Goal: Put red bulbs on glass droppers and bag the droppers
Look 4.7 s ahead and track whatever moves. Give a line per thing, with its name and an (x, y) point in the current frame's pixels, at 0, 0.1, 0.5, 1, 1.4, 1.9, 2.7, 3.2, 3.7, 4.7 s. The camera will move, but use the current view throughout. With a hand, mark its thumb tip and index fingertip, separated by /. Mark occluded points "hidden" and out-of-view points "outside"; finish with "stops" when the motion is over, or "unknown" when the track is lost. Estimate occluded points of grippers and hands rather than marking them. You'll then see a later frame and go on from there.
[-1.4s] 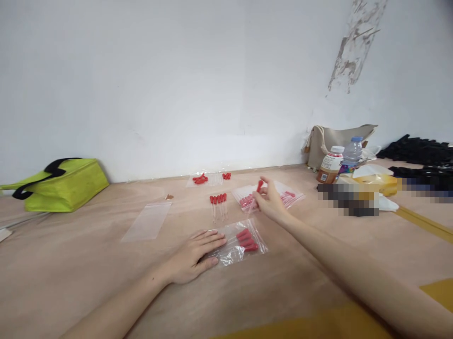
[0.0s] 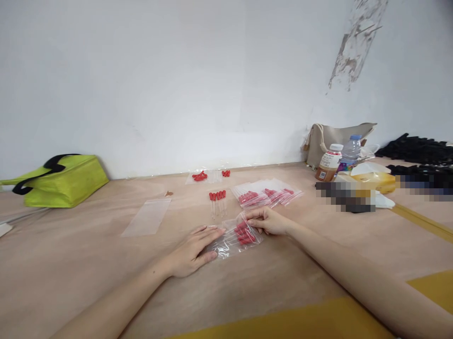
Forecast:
clear zip bag of red droppers: (234, 237) (234, 238) (235, 237) (235, 238) (254, 196) (262, 196) stops
clear zip bag: (147, 217) (147, 217) (147, 217) (147, 217) (149, 215) (171, 224) (217, 243) (221, 242) (222, 241) (226, 240)
glass dropper with red bulb: (225, 201) (225, 201) (225, 201) (225, 201) (225, 201) (225, 201) (245, 207) (259, 212) (257, 215) (239, 237)
left hand: (216, 254)/(227, 232) (216, 254)/(227, 232) (216, 253)/(228, 236) (215, 252)/(226, 232) (169, 216)/(167, 207) (170, 238)/(175, 223) (213, 263)/(223, 245) (217, 259)/(228, 244) (219, 258)/(229, 242) (215, 257)/(224, 235)
right hand: (246, 223)/(241, 223) (245, 222)/(241, 223) (246, 223)/(244, 225) (245, 221)/(248, 225) (269, 187)/(270, 193) (273, 192)/(278, 192) unknown

